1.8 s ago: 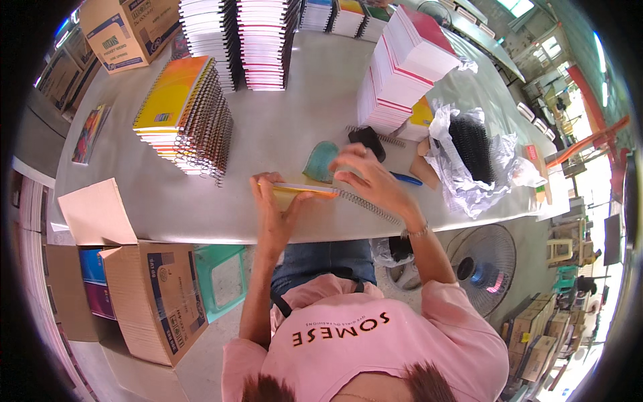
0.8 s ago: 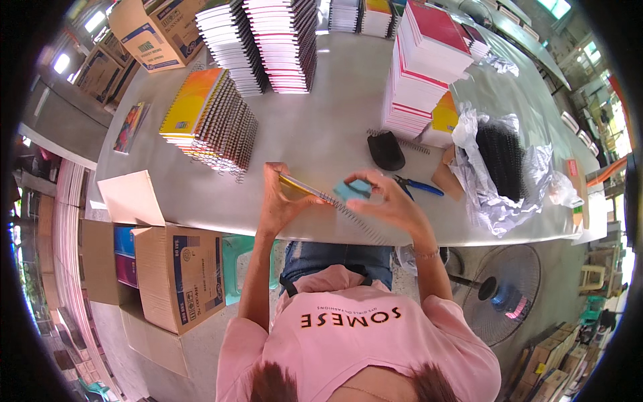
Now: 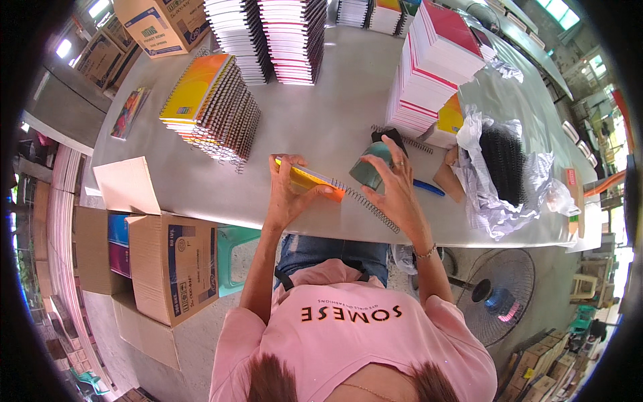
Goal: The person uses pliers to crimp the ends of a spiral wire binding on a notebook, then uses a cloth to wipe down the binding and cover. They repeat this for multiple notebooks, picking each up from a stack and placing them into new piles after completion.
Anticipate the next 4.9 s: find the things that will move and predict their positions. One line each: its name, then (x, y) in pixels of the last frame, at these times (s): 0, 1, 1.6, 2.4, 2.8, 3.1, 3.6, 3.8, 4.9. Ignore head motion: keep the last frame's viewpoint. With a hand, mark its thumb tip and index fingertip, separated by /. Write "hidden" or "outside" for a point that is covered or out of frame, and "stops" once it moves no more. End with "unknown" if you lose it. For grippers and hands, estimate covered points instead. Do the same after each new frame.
yellow-orange notebook: (311, 181) (315, 187) (314, 187) (315, 186) (316, 187) (319, 187) (320, 191) (317, 189) (312, 184)
black spiral wire coil: (366, 205) (364, 185) (365, 187) (364, 187) (363, 188) (360, 189) (357, 207) (367, 221) (352, 217)
teal rubber wiping pad: (372, 166) (367, 162) (367, 162) (367, 162) (367, 162) (367, 162) (367, 162) (365, 169) (352, 192)
left hand: (330, 192)/(302, 163) (332, 190)/(304, 175) (333, 189)/(304, 176) (335, 190)/(304, 175) (336, 192)/(306, 175) (338, 193)/(304, 172) (332, 201)/(302, 172) (329, 203)/(299, 162) (334, 207)/(297, 154)
right hand: (368, 186)/(368, 159) (350, 188)/(353, 178) (355, 189)/(352, 180) (350, 191)/(351, 183) (352, 192)/(351, 184) (349, 194)/(351, 183) (351, 200)/(353, 188) (368, 190)/(369, 163) (352, 212)/(353, 191)

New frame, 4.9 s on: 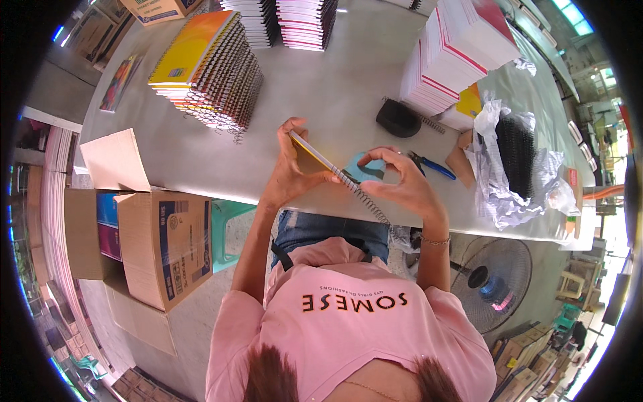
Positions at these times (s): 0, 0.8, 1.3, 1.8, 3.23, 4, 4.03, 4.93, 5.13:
yellow-orange notebook: (318, 157) (328, 163) (337, 164) (335, 173) (334, 174) (331, 174) (330, 173) (333, 176) (337, 177)
black spiral wire coil: (362, 196) (371, 199) (380, 161) (383, 196) (385, 210) (376, 213) (374, 210) (363, 198) (370, 199)
teal rubber wiping pad: (365, 169) (364, 179) (373, 153) (366, 171) (370, 187) (368, 184) (368, 181) (363, 174) (367, 173)
left hand: (341, 183)/(303, 123) (344, 184)/(312, 122) (340, 172)/(316, 126) (332, 171)/(315, 138) (331, 176)/(327, 162) (337, 184)/(329, 164) stops
right hand: (364, 191)/(364, 168) (371, 193)/(364, 171) (365, 175)/(370, 151) (372, 183)/(366, 162) (393, 203)/(375, 177) (365, 196)/(371, 172) (364, 194)/(371, 170) (362, 185)/(366, 166) (357, 189)/(366, 167)

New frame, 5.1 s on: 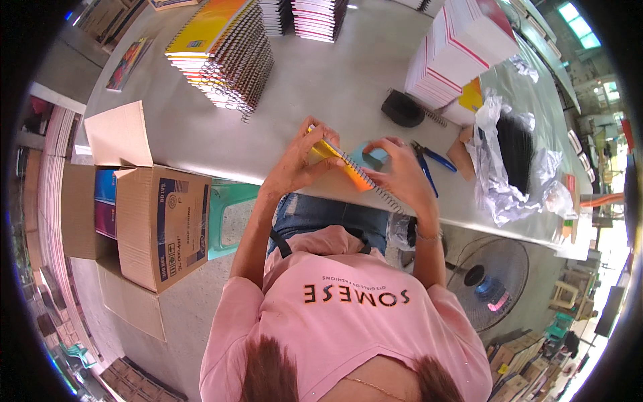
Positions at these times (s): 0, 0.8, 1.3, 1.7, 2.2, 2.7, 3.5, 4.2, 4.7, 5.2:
yellow-orange notebook: (340, 160) (341, 163) (339, 159) (342, 159) (343, 155) (338, 164) (364, 160) (368, 160) (363, 154) (360, 153)
black spiral wire coil: (372, 184) (374, 182) (369, 176) (368, 178) (368, 161) (351, 167) (371, 152) (378, 150) (368, 142) (360, 138)
teal rubber wiping pad: (370, 158) (363, 154) (357, 150) (354, 146) (345, 138) (347, 144) (401, 146) stops
blue-handled pliers: (428, 161) (428, 161) (428, 161) (428, 161) (428, 161) (428, 161) (428, 161) (401, 180) (342, 175) (343, 185)
left hand: (340, 166)/(334, 145) (340, 165)/(325, 124) (336, 158)/(325, 124) (330, 153)/(324, 124) (318, 143)/(325, 121) (317, 141)/(326, 123) (338, 153)/(345, 133) (347, 157)/(350, 145) (329, 159)/(337, 146) (320, 159)/(330, 146)
right hand: (359, 173)/(369, 153) (362, 166)/(361, 147) (361, 160)/(357, 147) (350, 155)/(355, 142) (349, 146)/(349, 136) (364, 126)/(359, 121) (412, 136)/(425, 123) (384, 195)/(411, 170) (335, 197)/(355, 170) (335, 197)/(341, 180)

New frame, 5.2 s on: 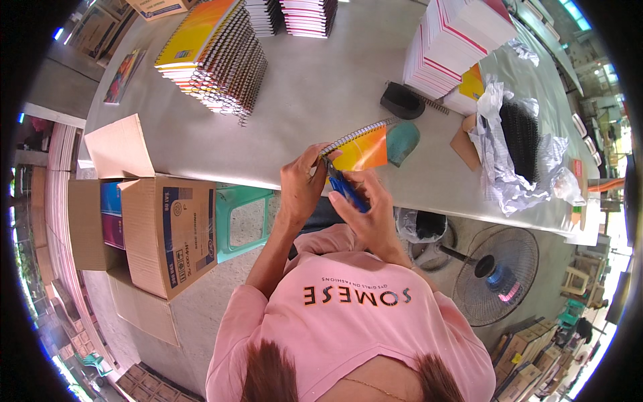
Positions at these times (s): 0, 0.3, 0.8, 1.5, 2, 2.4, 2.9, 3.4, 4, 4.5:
yellow-orange notebook: (360, 150) (356, 151) (195, 27) (172, 21) (201, 35) (198, 43) (190, 47) (198, 23) stops
black spiral wire coil: (359, 134) (357, 133) (170, 12) (188, 19) (193, 33) (197, 43) (202, 56) (219, 24) stops
blue-handled pliers: (343, 184) (350, 189) (450, 146) stops
yellow-orange notebook: (471, 83) (471, 83) (471, 83) (471, 83) (471, 83) (471, 83) (471, 83) (454, 78) (524, 86) (403, 125)
left hand: (320, 157)/(329, 144) (324, 154)/(324, 143) (147, 45)/(155, 45) outside outside/(255, 7) (246, 15)/(247, 10) (240, 15)/(241, 4) (342, 121)/(356, 96) (404, 123)/(415, 102) (389, 118)/(398, 107)
right hand: (336, 196)/(342, 178) (359, 179)/(348, 178) (402, 154)/(424, 128) (391, 145)/(403, 125) (392, 144)/(403, 126) (398, 141)/(408, 129) (471, 104)/(474, 103) (457, 65)/(454, 56) (539, 96)/(541, 91) (502, 146)/(510, 140)

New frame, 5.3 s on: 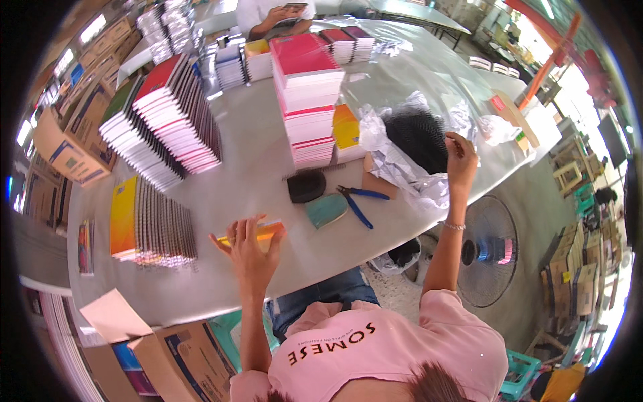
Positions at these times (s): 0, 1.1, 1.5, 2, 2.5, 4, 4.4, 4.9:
teal rubber wiping pad: (325, 210) (325, 210) (325, 210) (325, 210) (325, 210) (325, 210) (319, 221) (311, 237)
yellow-orange notebook: (251, 236) (256, 234) (257, 232) (255, 231) (255, 232) (255, 231) (258, 240) (276, 253)
black spiral wire coil: hidden (303, 213) (302, 214) (302, 210) (291, 214) hidden (309, 226) (337, 253)
left hand: (279, 231)/(266, 221) (288, 224)/(269, 224) (289, 224)/(268, 223) (284, 222)/(268, 219) (281, 222)/(267, 219) (272, 226)/(243, 220) (274, 237)/(246, 227) (297, 255)/(256, 231)
right hand: (449, 141)/(451, 135) (313, 213)/(295, 210) (306, 212)/(298, 209) (296, 216)/(295, 209) (290, 216)/(290, 208) (280, 221)/(282, 215) (299, 218)/(304, 204) (327, 250)/(312, 225)

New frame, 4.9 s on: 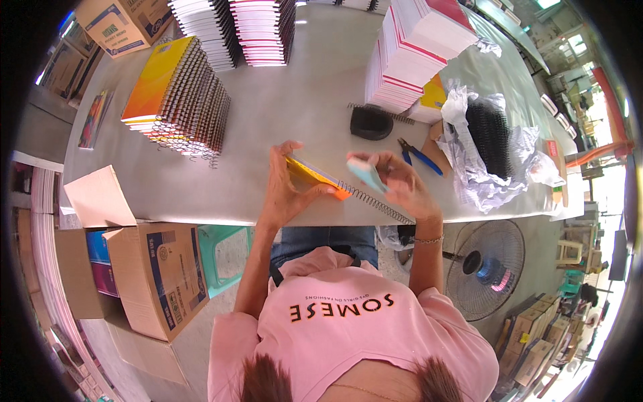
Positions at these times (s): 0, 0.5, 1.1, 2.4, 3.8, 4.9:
teal rubber wiping pad: (367, 174) (356, 180) (342, 180) (343, 176) (323, 173) (331, 162)
blue-handled pliers: (413, 154) (413, 154) (413, 154) (413, 154) (413, 154) (339, 193)
yellow-orange notebook: (316, 178) (313, 176) (309, 174) (320, 183) (324, 191) (326, 179)
black spiral wire coil: (376, 203) (359, 198) (360, 205) (345, 195) (334, 194) (343, 173)
left hand: (332, 189)/(298, 147) (330, 190)/(291, 137) (331, 193)/(290, 135) (328, 194)/(304, 145) (319, 191)/(312, 150) (312, 180)/(308, 164)
right hand: (374, 196)/(366, 163) (361, 197)/(352, 164) (349, 191)/(343, 171) (349, 191)/(341, 169) (326, 189)/(320, 163) (333, 214)/(350, 179)

